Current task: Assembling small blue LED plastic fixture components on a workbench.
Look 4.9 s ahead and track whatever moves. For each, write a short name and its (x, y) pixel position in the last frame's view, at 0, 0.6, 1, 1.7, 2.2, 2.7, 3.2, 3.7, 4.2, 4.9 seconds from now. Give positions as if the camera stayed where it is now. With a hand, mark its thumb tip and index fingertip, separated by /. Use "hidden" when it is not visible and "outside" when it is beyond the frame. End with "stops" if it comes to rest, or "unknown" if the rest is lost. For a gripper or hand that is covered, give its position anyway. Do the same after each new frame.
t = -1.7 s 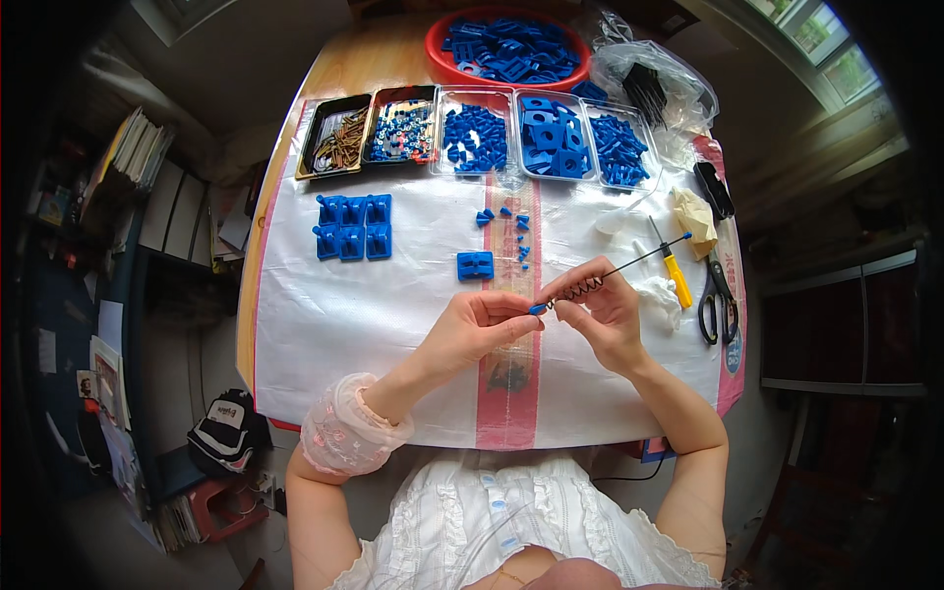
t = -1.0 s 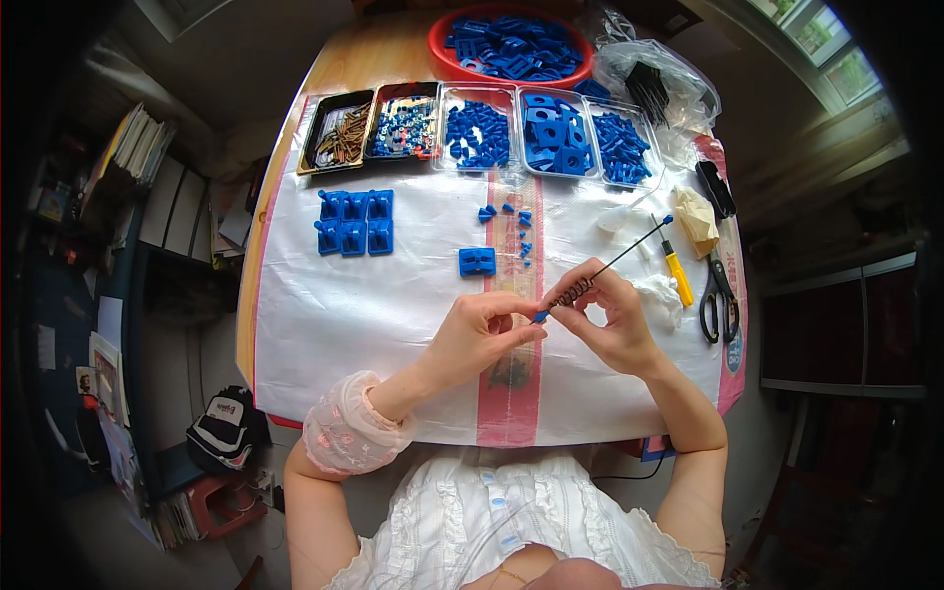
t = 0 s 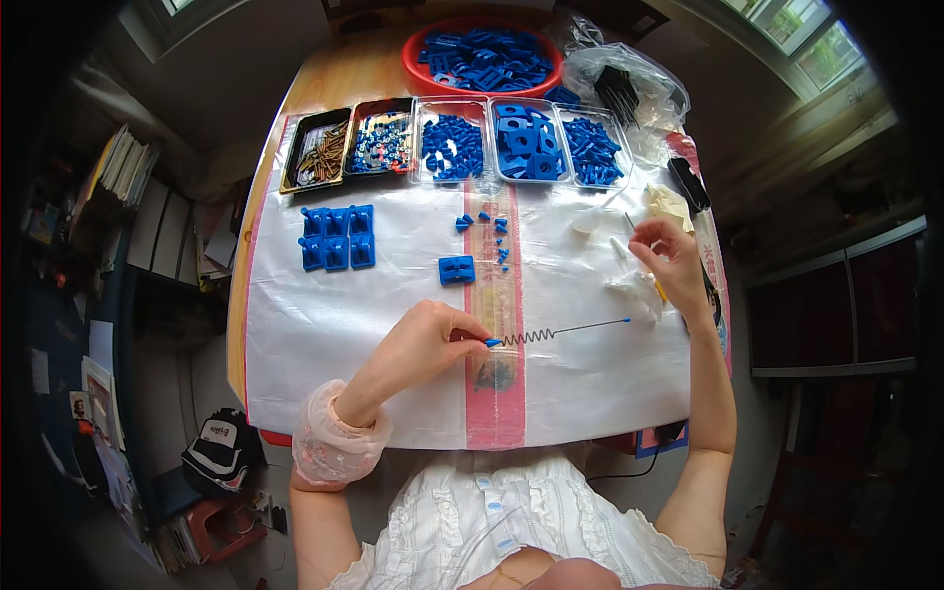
black coiled wire antenna with blue ends: (550, 333) (535, 323) (537, 323) (536, 313) stops
small white glue bottle with long nozzle: (592, 223) (592, 223) (607, 236) (591, 240) (598, 248) (591, 255) (578, 270) stops
left hand: (482, 349)/(487, 336) (477, 333)/(471, 324) (479, 335)/(474, 328) (428, 280)/(421, 263) (446, 292)/(438, 259) stops
right hand: (623, 252)/(628, 236) (588, 230)/(598, 212) (595, 249)/(599, 229) (584, 253)/(580, 236) (605, 247)/(590, 241) (598, 247)/(593, 250) (579, 264)/(582, 270) stops

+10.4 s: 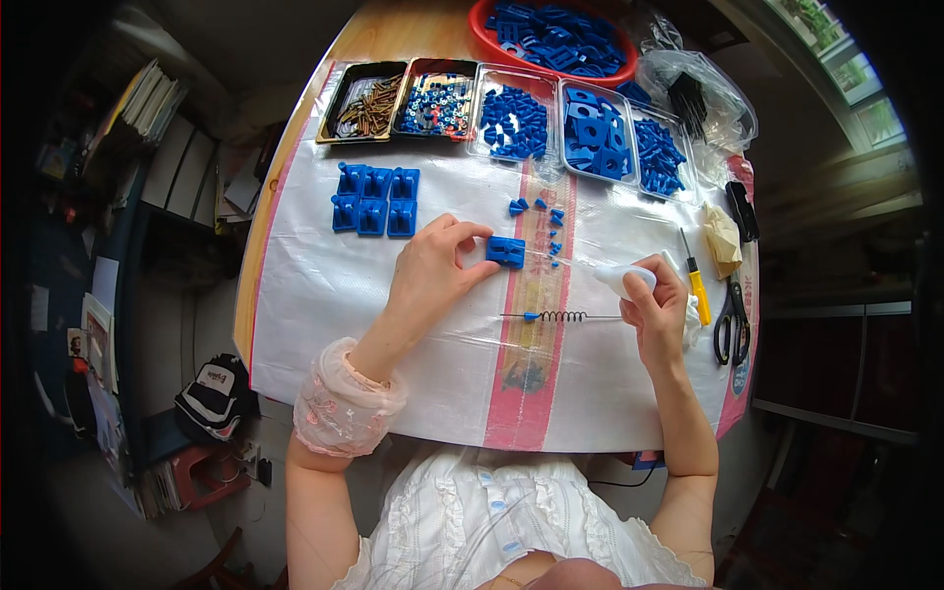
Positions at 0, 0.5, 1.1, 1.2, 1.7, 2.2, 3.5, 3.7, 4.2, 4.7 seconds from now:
small white glue bottle with long nozzle: (629, 280) (629, 280) (629, 280) (629, 281) (628, 281) (628, 280) (709, 242) (725, 237) (673, 203) (635, 223)

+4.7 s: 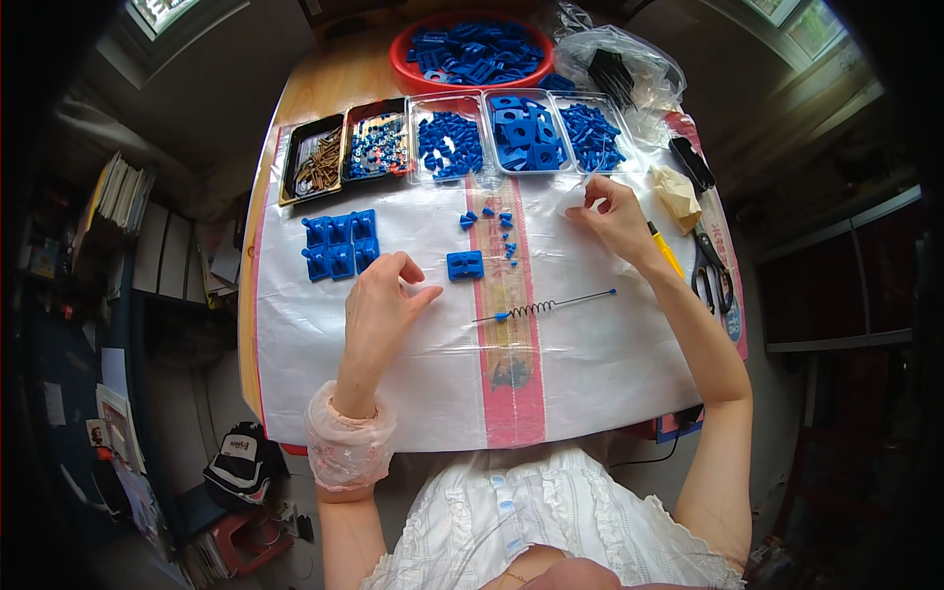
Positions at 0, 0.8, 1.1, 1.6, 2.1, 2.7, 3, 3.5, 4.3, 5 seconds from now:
black coiled wire antenna with blue ends: (550, 305) (550, 305) (551, 305) (564, 297) (583, 288) (591, 287) (589, 284) (591, 287) (591, 289) (605, 260)
left hand: (434, 291)/(414, 278) (447, 309)/(439, 303) (485, 324)/(482, 311) (494, 320)/(491, 316) (511, 321)/(512, 319) (519, 321)/(523, 309) (521, 323)/(524, 305) (522, 325)/(525, 307) (521, 329)/(524, 310) (507, 313)/(507, 291)
right hand: (568, 213)/(580, 203) (566, 217)/(575, 189) (602, 216)/(614, 183) (530, 377)/(523, 368) (537, 312)/(526, 297) (550, 306)/(538, 292) (551, 304)/(540, 293) (552, 307)/(541, 295) (546, 313)/(537, 293) (555, 296)/(541, 276)

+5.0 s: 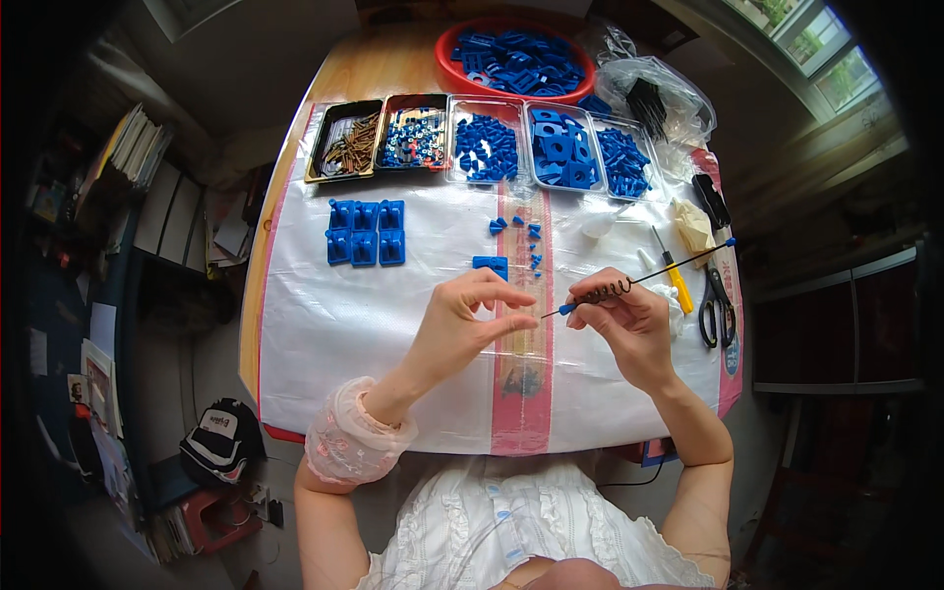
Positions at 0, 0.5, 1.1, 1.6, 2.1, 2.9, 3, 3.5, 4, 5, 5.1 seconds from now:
black coiled wire antenna with blue ends: (631, 283) (640, 281) (641, 270) (575, 214) (571, 213) (554, 224) (554, 224) (553, 228) (556, 221) (551, 227) (551, 228)
left hand: (529, 322)/(532, 300) (491, 294)/(481, 251) (489, 288)/(477, 257) (494, 283)/(480, 255) (499, 276)/(490, 257) (496, 285)/(483, 258) stops
right hand: (579, 311)/(569, 290) (586, 305)/(579, 287) (596, 300)/(588, 279) (530, 252)/(522, 229) (529, 249)/(521, 228) (515, 255)/(508, 236) stops

